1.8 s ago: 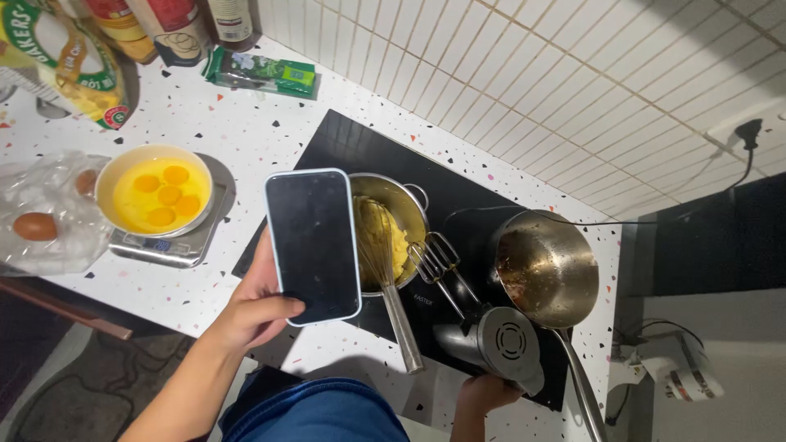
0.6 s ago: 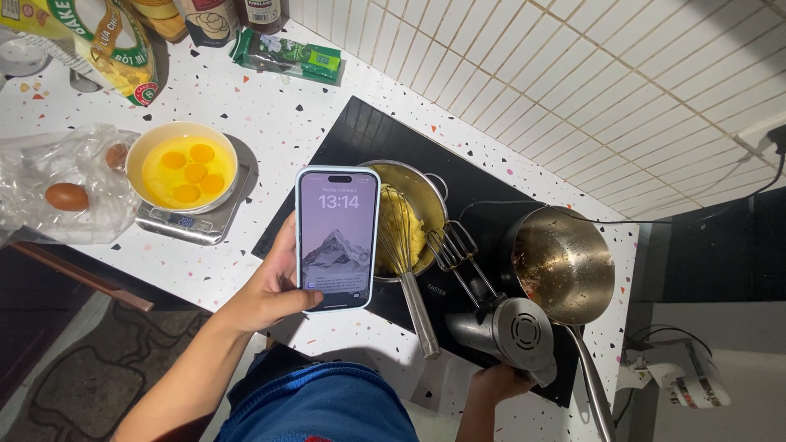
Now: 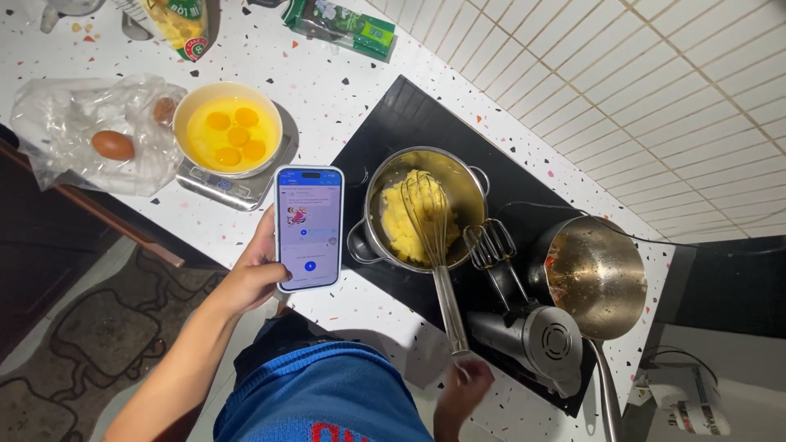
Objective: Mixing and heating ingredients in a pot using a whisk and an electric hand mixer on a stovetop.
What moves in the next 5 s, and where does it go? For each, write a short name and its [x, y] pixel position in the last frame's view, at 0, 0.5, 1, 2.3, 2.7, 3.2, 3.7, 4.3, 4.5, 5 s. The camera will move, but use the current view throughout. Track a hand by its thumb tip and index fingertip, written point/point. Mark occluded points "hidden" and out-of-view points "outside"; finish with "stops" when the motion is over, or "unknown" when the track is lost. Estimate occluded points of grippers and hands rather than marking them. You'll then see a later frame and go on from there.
smartphone in light blue case: [308, 228] [292, 239] [295, 242] [295, 233] stops
steel balloon whisk: [438, 260] [438, 260] [425, 259] [423, 283] [415, 309] stops
left hand: [284, 280]/[292, 199] [274, 242]/[283, 216] [271, 235]/[280, 219] [337, 263]/[339, 237] [344, 251]/[354, 248] stops
right hand: [454, 366]/[476, 362] [425, 300]/[453, 288] [413, 279]/[430, 261] [404, 344]/[434, 299] [391, 365]/[421, 329] [396, 360]/[424, 322] stops

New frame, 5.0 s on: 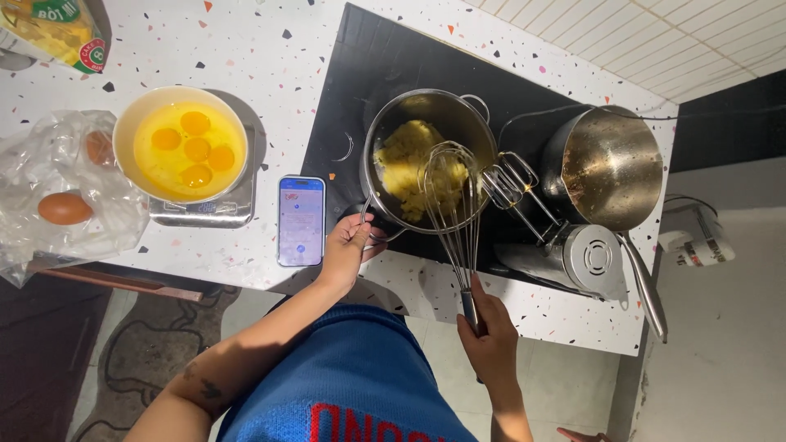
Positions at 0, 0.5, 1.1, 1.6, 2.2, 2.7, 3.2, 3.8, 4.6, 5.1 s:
steel balloon whisk: [462, 260] [463, 258] [468, 256] [469, 254] [496, 242] [496, 240] [501, 227] [453, 203] [306, 19] [321, 30]
two-handled steel pot of dough: [431, 160] [433, 157] [433, 160] [437, 164] [445, 162] [445, 170] stops
left hand: [366, 223]/[373, 217] [367, 225]/[373, 218] [368, 224]/[374, 218] [369, 226]/[375, 219] [368, 228]/[374, 220] [396, 267]/[402, 261] [461, 322]/[453, 287] [413, 307]/[403, 274] [324, 100]/[301, 86] [312, 107]/[288, 75]
right hand: [461, 316]/[475, 276] [458, 314]/[475, 277] [460, 314]/[478, 280] [465, 313]/[473, 281] [487, 302]/[498, 273] [483, 300]/[501, 265] [469, 281]/[495, 234] [408, 297]/[428, 231] [447, 312]/[462, 265] [451, 306]/[464, 262]

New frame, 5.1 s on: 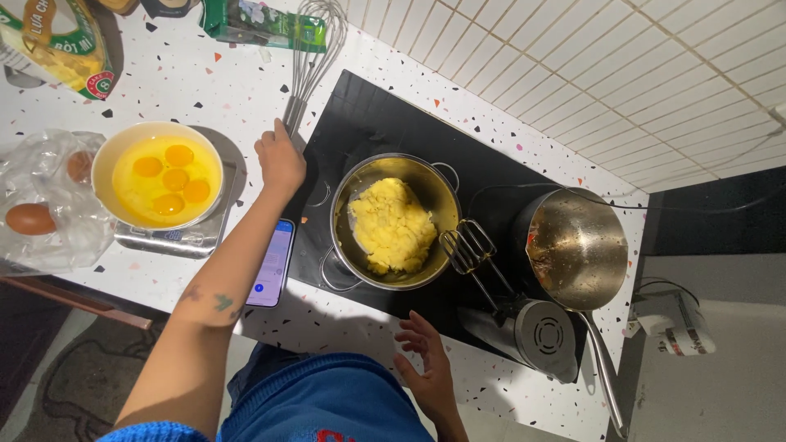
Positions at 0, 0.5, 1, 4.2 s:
smartphone in light blue case: [273, 264] [267, 250] [300, 281] [486, 378]
steel balloon whisk: [305, 86] [331, 90] stops
electric hand mixer: [526, 333] [526, 333] [526, 333] [518, 309]
left hand: [293, 150]/[273, 120] [296, 290]/[238, 237] [323, 324]/[260, 254] [458, 403]/[445, 345]
right hand: [393, 359]/[412, 315] [368, 350]/[373, 308] [355, 340]/[347, 302] [503, 337]/[510, 325]

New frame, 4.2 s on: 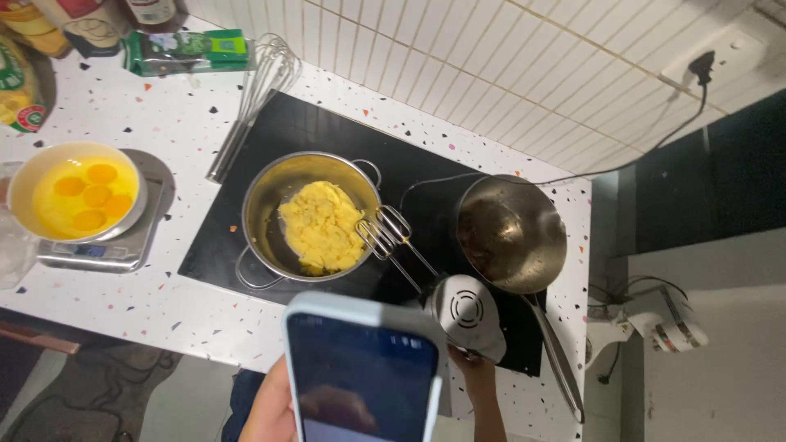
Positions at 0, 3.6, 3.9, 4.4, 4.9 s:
smartphone in light blue case: [365, 381] [180, 143] [181, 141] [173, 135] [173, 135]
electric hand mixer: [462, 317] [477, 366] [472, 354] [460, 333] [420, 298]
left hand: [313, 406]/[318, 350] [183, 155]/[167, 151] [163, 137]/[161, 143] [174, 180]/[181, 164] [183, 173]/[181, 164]
right hand: [448, 348]/[455, 335] [473, 417]/[475, 405] [465, 393]/[465, 386] [475, 372]/[491, 359] [431, 329]/[447, 306]

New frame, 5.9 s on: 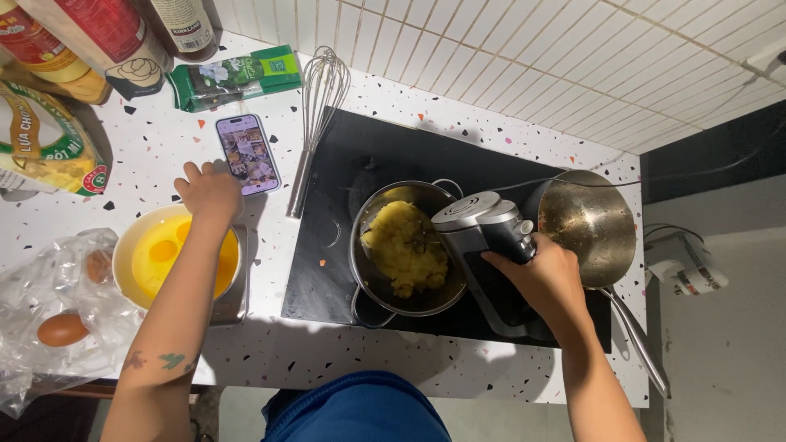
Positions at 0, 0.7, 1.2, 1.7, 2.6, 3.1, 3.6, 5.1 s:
electric hand mixer: [489, 255] [489, 254] [482, 246] [467, 228] [469, 252] [429, 232] [445, 230] [414, 256]
two-handled steel pot of dough: [411, 247] [411, 247] [411, 247] [411, 247] [411, 247] [403, 248] [403, 251] [392, 278]
left hand: [226, 194]/[222, 189] [230, 193]/[222, 192] [337, 288]/[333, 258] [323, 276]/[318, 256] [275, 209]/[277, 183] [350, 321]/[357, 311] [348, 324]/[361, 324] [332, 346]/[344, 347]
right hand: [487, 258]/[515, 251] [486, 256]/[513, 251] [501, 224]/[518, 236] [481, 194]/[500, 218] [474, 232]/[503, 245] [441, 207]/[468, 221] [457, 202]/[477, 214] [417, 235]/[448, 241]

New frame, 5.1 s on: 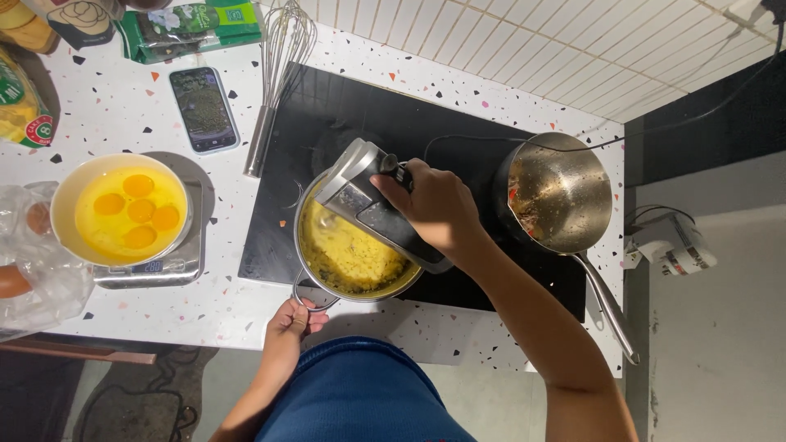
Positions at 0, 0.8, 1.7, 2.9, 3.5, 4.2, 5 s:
electric hand mixer: [375, 203] [405, 201] [381, 225] [367, 206] [360, 206] [401, 238] [390, 190]
right hand: [377, 179]/[411, 190] [396, 184]/[438, 188] [373, 209]/[410, 210] [361, 183]/[403, 191] [353, 179]/[393, 189] [379, 219]/[419, 222] [377, 180]/[420, 183]

